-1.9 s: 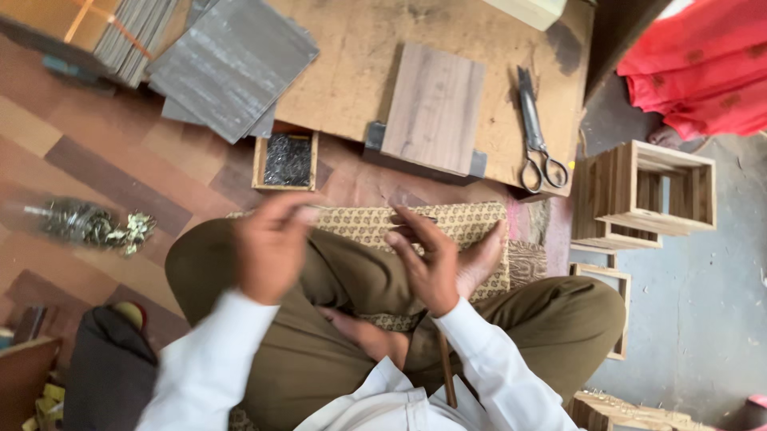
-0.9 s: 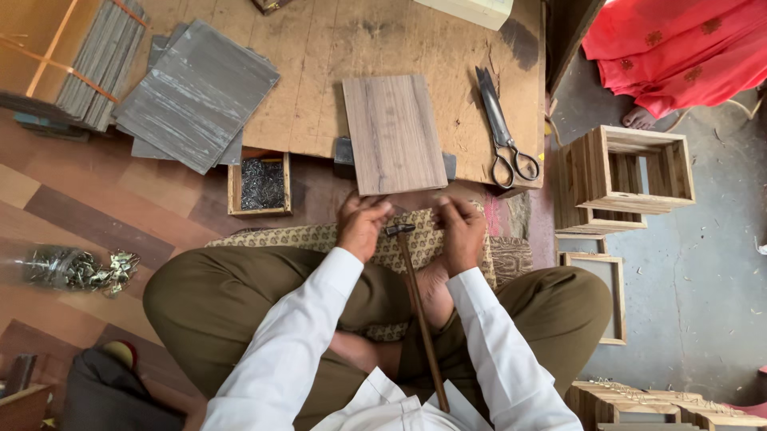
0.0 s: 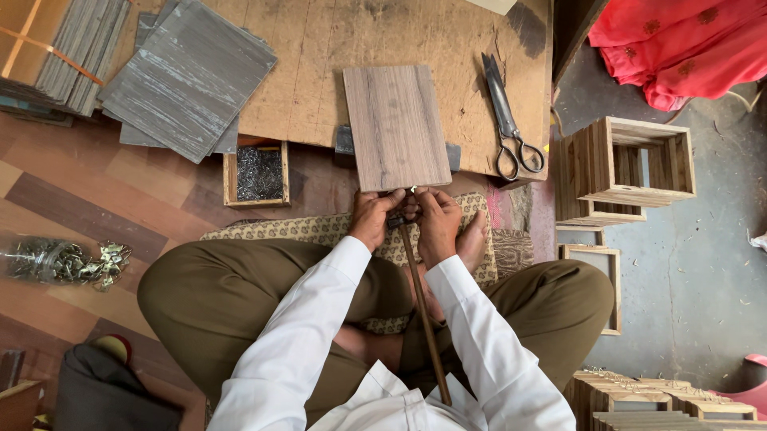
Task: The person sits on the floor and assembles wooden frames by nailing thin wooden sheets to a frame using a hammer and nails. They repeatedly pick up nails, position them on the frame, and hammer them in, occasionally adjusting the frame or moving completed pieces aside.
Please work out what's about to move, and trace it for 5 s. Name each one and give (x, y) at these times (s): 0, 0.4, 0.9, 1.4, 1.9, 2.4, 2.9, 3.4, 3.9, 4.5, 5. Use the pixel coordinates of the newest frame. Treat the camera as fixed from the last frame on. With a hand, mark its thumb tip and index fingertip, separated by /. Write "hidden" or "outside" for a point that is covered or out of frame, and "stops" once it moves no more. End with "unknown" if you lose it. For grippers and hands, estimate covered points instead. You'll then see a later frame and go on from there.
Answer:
small brass triangular hanger: (412, 189) (407, 190) (404, 191) hidden hidden hidden hidden hidden hidden (401, 189) (398, 173)
right hand: (422, 189)/(417, 191) (418, 190)/(412, 191) (411, 191)/(407, 193) (410, 192)/(402, 194) (408, 193)/(402, 198) (404, 193)/(399, 198) (404, 191)/(398, 193) stops

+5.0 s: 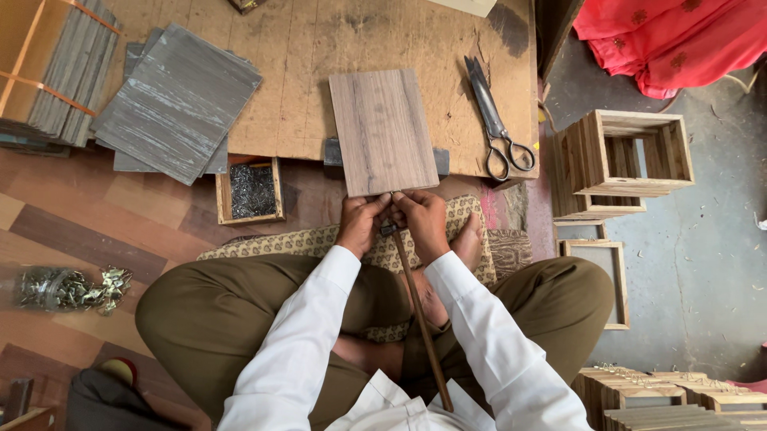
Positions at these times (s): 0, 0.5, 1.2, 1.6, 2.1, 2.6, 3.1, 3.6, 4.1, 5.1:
wooden frame with brown wood-grain backing: (383, 132) (384, 104) (385, 98) stops
small hammer with wooden handle: (421, 314) (420, 310) (435, 255) (442, 245) (444, 245) (442, 245) (440, 251) (449, 242) (442, 221) (476, 204)
small brass triangular hanger: (390, 180) (386, 166) (390, 160) stops
left hand: (387, 192)/(390, 189) (379, 166)/(378, 176) (263, 199)/(266, 193) (260, 192)/(262, 191) (267, 188)/(266, 185) (380, 141)/(382, 143) (383, 153)/(385, 151) (387, 157)/(388, 153) (387, 155)/(389, 153) (374, 149)/(382, 142)
right hand: (398, 193)/(392, 197) (409, 312)/(418, 290) (423, 250)/(431, 233) (431, 242)/(439, 227) (433, 242)/(437, 228) (433, 245)/(433, 234) (442, 272)/(430, 268) (448, 272)/(440, 273) (448, 255)/(455, 240) (472, 247)/(479, 231)

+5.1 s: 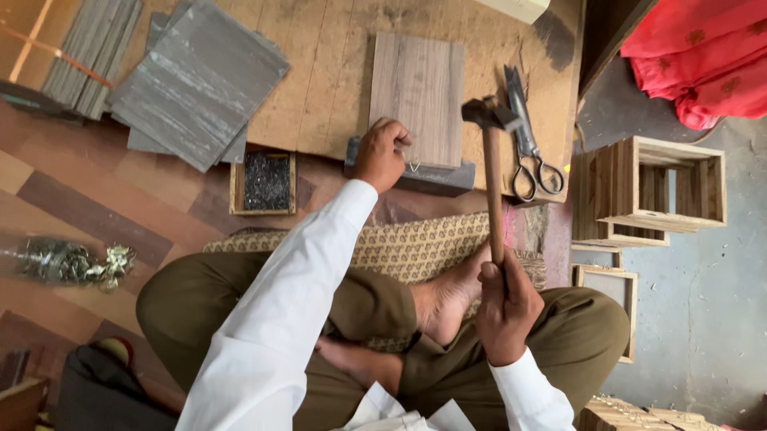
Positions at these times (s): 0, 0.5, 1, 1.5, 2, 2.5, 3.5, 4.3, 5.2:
wooden frame with brown wood-grain backing: (417, 99) (417, 100) (414, 98) (406, 91) (585, 211) (627, 317) (610, 314) stops
small hammer with wooden handle: (496, 221) (457, 226) (463, 241) (415, 325) (421, 326) stops
empty light wooden frame: (678, 182) (678, 182) (678, 182) (678, 182) (678, 182) (678, 182) (679, 137) (423, 155) (459, 213)
left hand: (394, 148)/(404, 142) (396, 150)/(404, 143) (406, 168)/(410, 144) (387, 149)/(388, 151) (510, 124)/(507, 125) (398, 206)/(402, 180) (319, 204)/(317, 189) (352, 195)/(363, 188) (368, 226)/(382, 215)
right hand: (485, 263)/(494, 247) (467, 262)/(474, 252) (462, 283)/(464, 276) (418, 321)/(424, 301) (586, 293)/(591, 267) (612, 365)/(608, 358) (617, 191)/(618, 189) (469, 218)/(466, 199) (525, 215)/(553, 195)

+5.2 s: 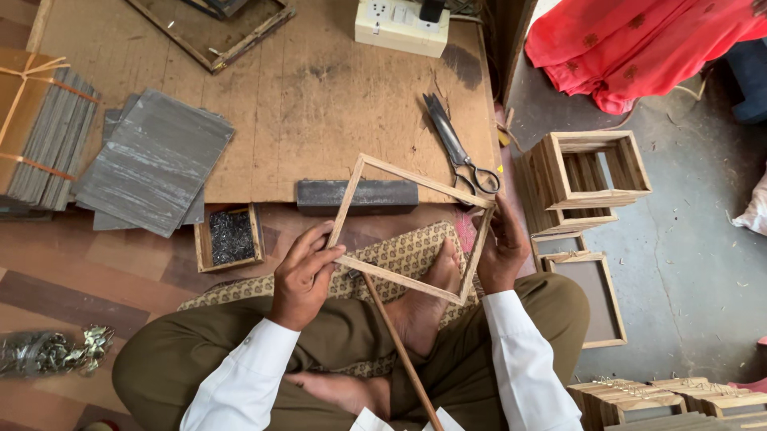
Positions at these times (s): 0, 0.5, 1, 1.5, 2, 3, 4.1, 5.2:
empty light wooden frame: (411, 229) (399, 164) (352, 148) (347, 149) (343, 165) (337, 195) (355, 185) (353, 187)
grey wood-grain sheet: (156, 163) (156, 163) (175, 157) (166, 156) (327, 128) (338, 151) (351, 143) (348, 136)
left hand: (334, 260)/(343, 246) (214, 204)/(205, 199) (193, 205)/(186, 218) (181, 213)/(172, 214) (264, 180)/(261, 169) (284, 191)/(279, 182) (301, 177)/(295, 173) (307, 191)/(294, 165)
right hand: (478, 220)/(497, 197) (453, 211)/(449, 213) (412, 170)/(417, 183) (422, 212)/(415, 214) (406, 164)/(397, 158) (395, 189)/(397, 182) (412, 180)/(416, 175) (405, 170)/(409, 159)

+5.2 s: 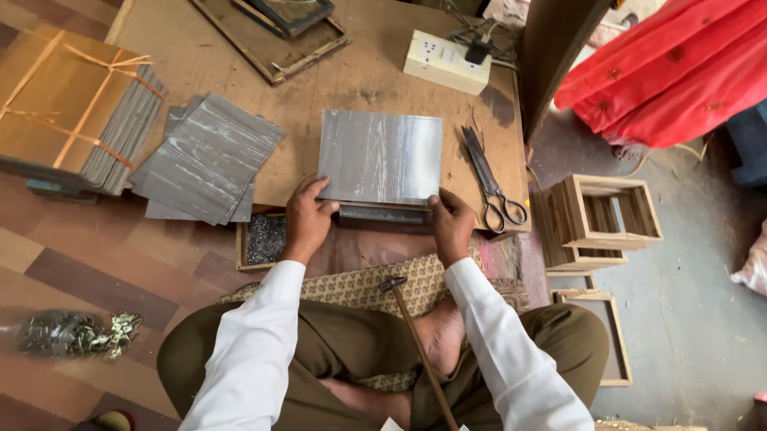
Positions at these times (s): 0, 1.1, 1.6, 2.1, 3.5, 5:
small hammer with wooden handle: (422, 357) (422, 357) (422, 357) (422, 357) (422, 357) (456, 261)
grey wood-grain sheet: (380, 157) (378, 169) (377, 168) stops
left hand: (337, 204)/(328, 177) (328, 206)/(327, 191) (323, 205)/(315, 190) (265, 250)/(268, 242) (391, 203)/(391, 191) (411, 211)/(413, 211)
right hand: (432, 195)/(436, 184) (431, 213)/(432, 206) (433, 214)/(430, 209) (419, 227)/(421, 207) (421, 211)/(421, 209) (462, 301)/(467, 285)

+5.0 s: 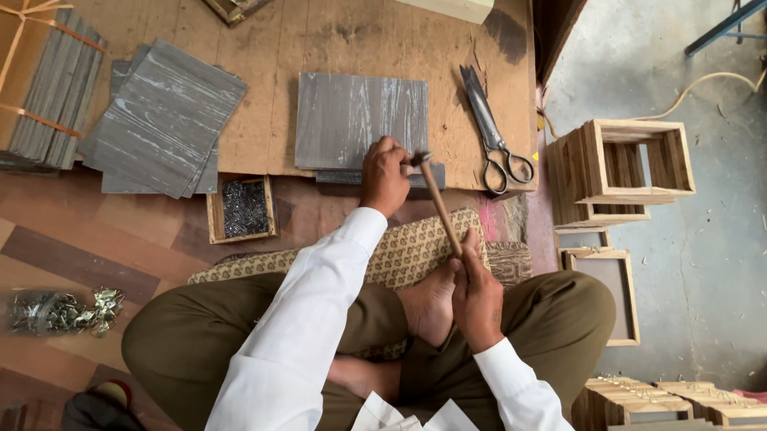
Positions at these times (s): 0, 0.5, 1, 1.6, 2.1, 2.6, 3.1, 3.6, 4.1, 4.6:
small hammer with wooden handle: (448, 227) (463, 221) (480, 219) (480, 220) (451, 224) (427, 216) (409, 219) stops
empty light wooden frame: hidden hidden hidden hidden (365, 163) (397, 162) hidden hidden hidden hidden
grey wood-grain sheet: (362, 122) (363, 122) (364, 122) (364, 121) (363, 120) (392, 120) stops
left hand: (407, 166)/(409, 167) (404, 165)/(405, 167) (396, 160)/(398, 164) (397, 159)/(398, 161) (306, 164)/(311, 154) (343, 167)/(341, 160) (250, 195)/(253, 189) (255, 208)/(258, 202) (251, 203)/(259, 194) (349, 163)/(352, 161)
right hand: (460, 264)/(467, 247) (468, 264)/(473, 248) (478, 262)/(481, 244) (474, 257)/(479, 241) (456, 249)/(460, 242) (437, 246)/(442, 237) (422, 247)/(427, 235) stops

